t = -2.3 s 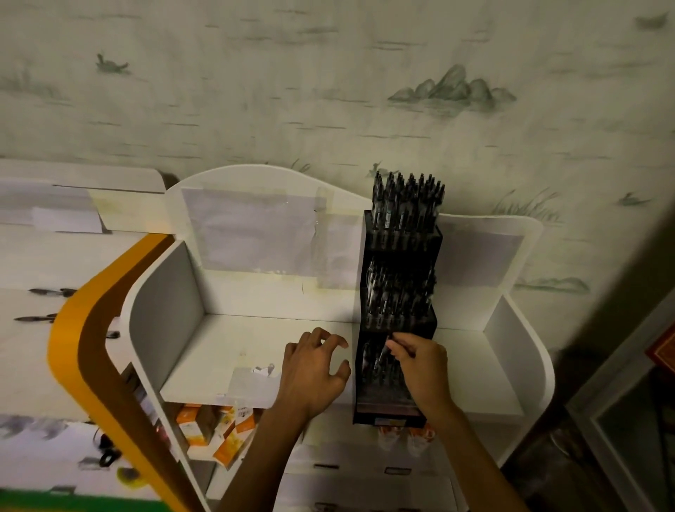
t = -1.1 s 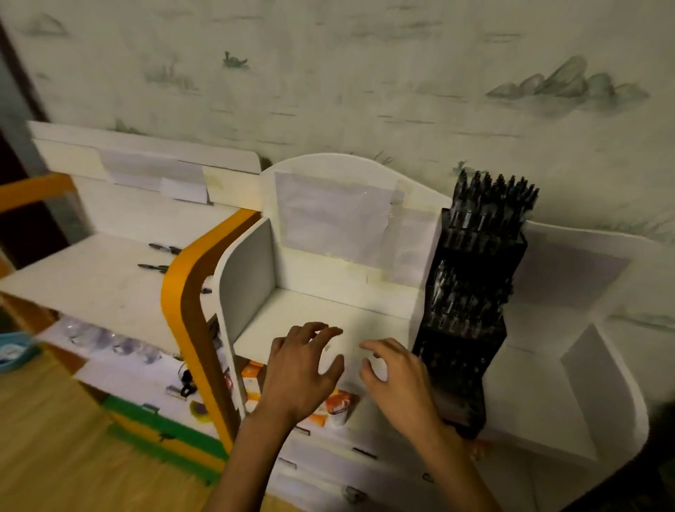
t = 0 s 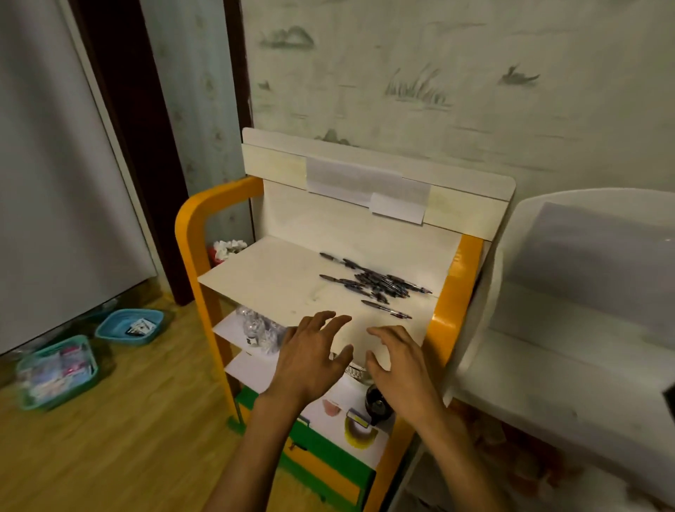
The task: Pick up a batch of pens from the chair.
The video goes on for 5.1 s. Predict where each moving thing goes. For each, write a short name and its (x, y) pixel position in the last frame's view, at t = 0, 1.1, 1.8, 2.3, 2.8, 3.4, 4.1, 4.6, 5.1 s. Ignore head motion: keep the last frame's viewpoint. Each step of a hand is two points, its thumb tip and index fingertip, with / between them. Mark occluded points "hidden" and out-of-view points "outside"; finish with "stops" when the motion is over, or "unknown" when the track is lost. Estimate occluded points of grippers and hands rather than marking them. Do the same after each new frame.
bunch of black pens: (364, 292) (364, 292) (365, 300) (371, 304) (373, 311) (376, 303) (371, 295) (364, 297) (362, 299)
left hand: (352, 342)/(347, 312) (330, 279)/(339, 271) (351, 278)/(352, 280) (364, 306)/(365, 290) (364, 312)/(362, 299) (381, 302)/(383, 290) (367, 296)/(371, 288) (363, 295)/(368, 279) (356, 298)/(356, 291)
right hand: (367, 351)/(367, 328) (371, 294)/(375, 282) (388, 278)/(391, 278) (391, 279)/(393, 278) (393, 281)/(395, 280) (395, 284)/(396, 282) (397, 281)/(397, 280) (398, 280)/(398, 281) (392, 280)/(394, 280)

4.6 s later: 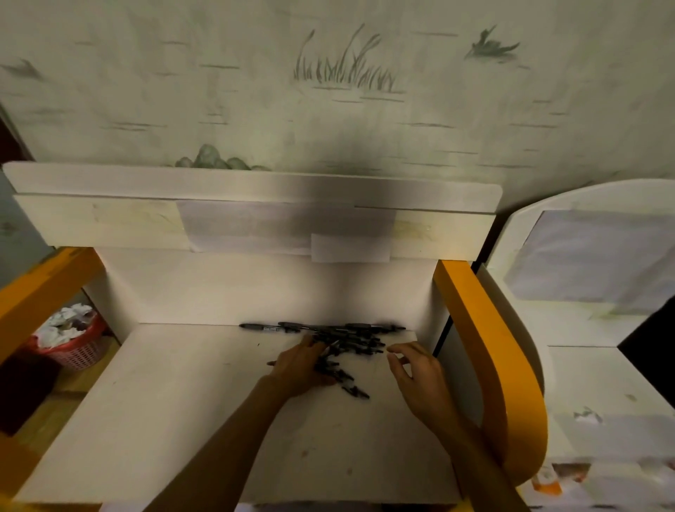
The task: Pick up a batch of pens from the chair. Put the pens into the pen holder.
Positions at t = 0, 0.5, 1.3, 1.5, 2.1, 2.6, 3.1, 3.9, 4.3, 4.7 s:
bunch of black pens: (331, 371) (328, 374) (276, 361) (267, 358) (272, 364) (275, 342) (342, 328) outside outside outside
left hand: (336, 376)/(328, 344) (327, 382)/(319, 368) (296, 362)/(287, 351) (288, 356)/(280, 361) (292, 365)/(282, 347) (298, 346)/(291, 351) (358, 330)/(362, 335) outside outside outside
right hand: (390, 352)/(386, 348) (382, 354)/(379, 349) (356, 354)/(354, 348) (358, 356)/(355, 351) (358, 364)/(356, 359) (356, 361)/(354, 353) (408, 370)/(402, 354) outside outside outside

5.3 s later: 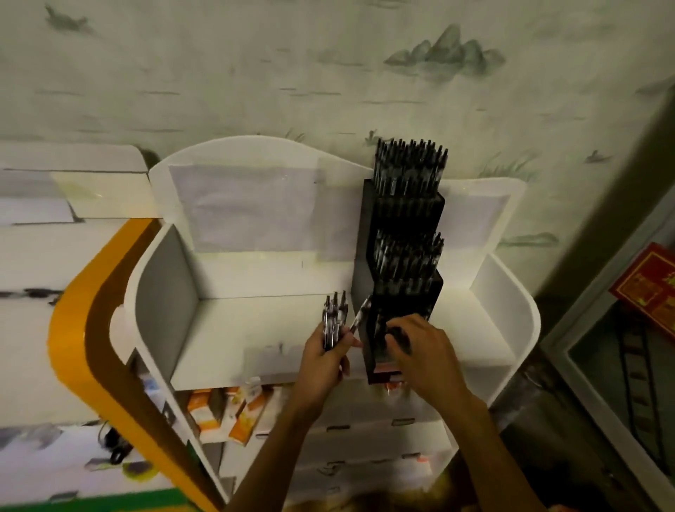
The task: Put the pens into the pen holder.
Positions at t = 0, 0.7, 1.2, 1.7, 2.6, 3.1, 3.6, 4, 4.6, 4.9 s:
bunch of black pens: (334, 321) (376, 333) (344, 335) (346, 320) (361, 318) (361, 317) (350, 318) (355, 316) stops
black pen: hidden (405, 327) (419, 315) (408, 316) hidden hidden hidden hidden hidden hidden
black pen: hidden hidden hidden hidden (383, 310) (398, 313) (421, 305) (414, 316) (411, 333) hidden
black pen: hidden hidden hidden hidden hidden hidden hidden (368, 307) (374, 309) (382, 310)
left hand: (349, 332)/(349, 329) (392, 342)/(390, 342) (359, 338)/(358, 355) (361, 327)/(363, 340) (375, 324)/(379, 330) (377, 318)/(380, 326) (362, 323)/(363, 323) (362, 321)/(367, 318) (367, 318)/(368, 322) (372, 319)/(376, 324)
right hand: (387, 335)/(388, 322) (412, 321)/(410, 331) (430, 294)/(426, 301) (412, 307)/(412, 319) (404, 307)/(398, 306) (413, 297)/(407, 296) (426, 297)/(423, 300) (415, 308)/(414, 311) (409, 323)/(415, 335) (412, 318)/(414, 326)

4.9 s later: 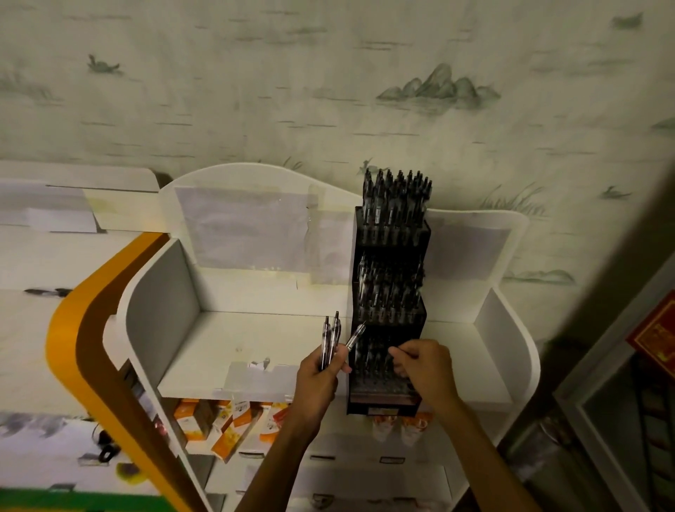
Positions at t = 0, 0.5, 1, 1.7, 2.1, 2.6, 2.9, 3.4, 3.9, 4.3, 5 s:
bunch of black pens: (331, 340) (346, 345) (335, 342) (331, 340) (334, 338) (354, 342) (361, 344) (340, 337) (338, 336) (338, 339) hidden
black pen: (354, 338) (373, 348) (399, 342) (404, 350) (403, 367) hidden hidden hidden hidden hidden hidden
black pen: hidden hidden hidden hidden hidden (375, 332) (385, 335) (419, 341) (415, 349) (411, 364) hidden
left hand: (343, 345)/(348, 352) (359, 349)/(372, 365) (341, 347)/(350, 353) (336, 347)/(345, 348) (338, 347)/(342, 356) (362, 343)/(376, 350) (369, 344)/(377, 364) (347, 343)/(344, 358) (341, 340)/(339, 354) (342, 343)/(343, 350) (356, 347)/(364, 346)
right hand: (390, 349)/(390, 357) (381, 340)/(376, 335) (417, 326)/(415, 321) (407, 342)/(404, 340) (400, 356)/(405, 362) (389, 330)/(385, 326) (391, 330)/(385, 329) (423, 329)/(423, 332) (417, 337)/(416, 341) (411, 355)/(410, 364) (375, 333)/(369, 327)

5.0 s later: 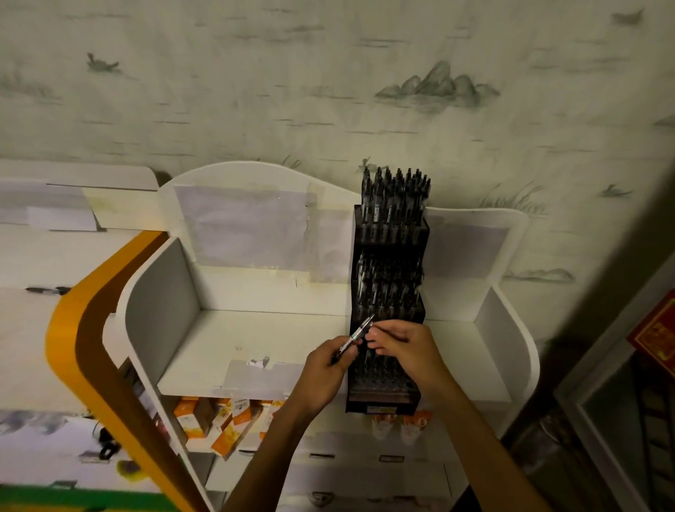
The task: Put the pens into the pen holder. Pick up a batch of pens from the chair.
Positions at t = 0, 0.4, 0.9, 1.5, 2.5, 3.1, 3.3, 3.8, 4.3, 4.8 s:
black pen: (354, 337) (351, 335) (366, 339) (358, 355) hidden hidden hidden hidden hidden hidden
left hand: (354, 346)/(363, 344) (352, 344)/(363, 341) (333, 342)/(332, 327) (327, 351)/(327, 336) (244, 369)/(240, 343) outside outside outside outside (23, 314)/(45, 292)
right hand: (373, 331)/(368, 326) (365, 323)/(362, 319) (372, 326)/(373, 319) (360, 342)/(359, 343) (290, 391)/(290, 375) (78, 413)/(93, 386) outside outside outside/(9, 284) (56, 296)/(72, 281)

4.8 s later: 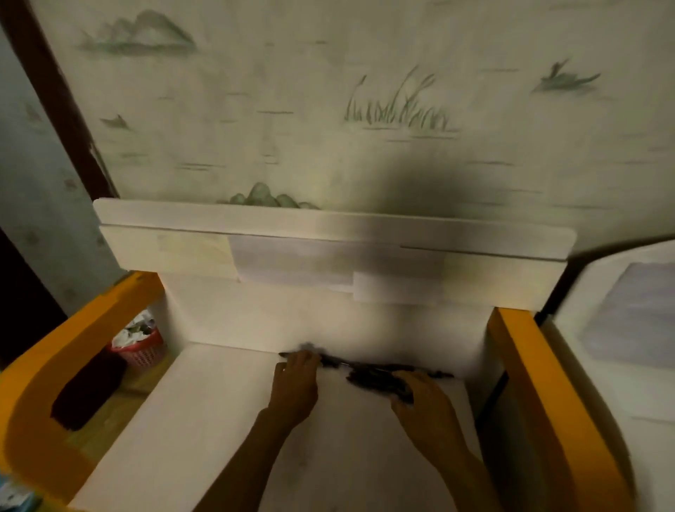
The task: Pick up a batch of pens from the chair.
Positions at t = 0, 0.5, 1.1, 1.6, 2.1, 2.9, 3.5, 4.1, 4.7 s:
bunch of black pens: (378, 381) (378, 381) (378, 381) (394, 391) (389, 402) (395, 404) (396, 405) (368, 412) (316, 376)
left hand: (303, 397)/(317, 365) (308, 397)/(309, 371) (315, 393)/(325, 371) (370, 405)/(378, 385) (374, 399)/(378, 379) (375, 402)/(385, 373) (364, 401)/(379, 378) (359, 421)/(357, 393) (328, 379)/(328, 385)
right hand: (392, 396)/(394, 370) (403, 388)/(402, 367) (414, 393)/(414, 372) (420, 379)/(416, 361) (427, 386)/(426, 366) (434, 379)/(430, 362) (431, 381)/(425, 363) (415, 387)/(409, 373) (389, 392)/(387, 374)

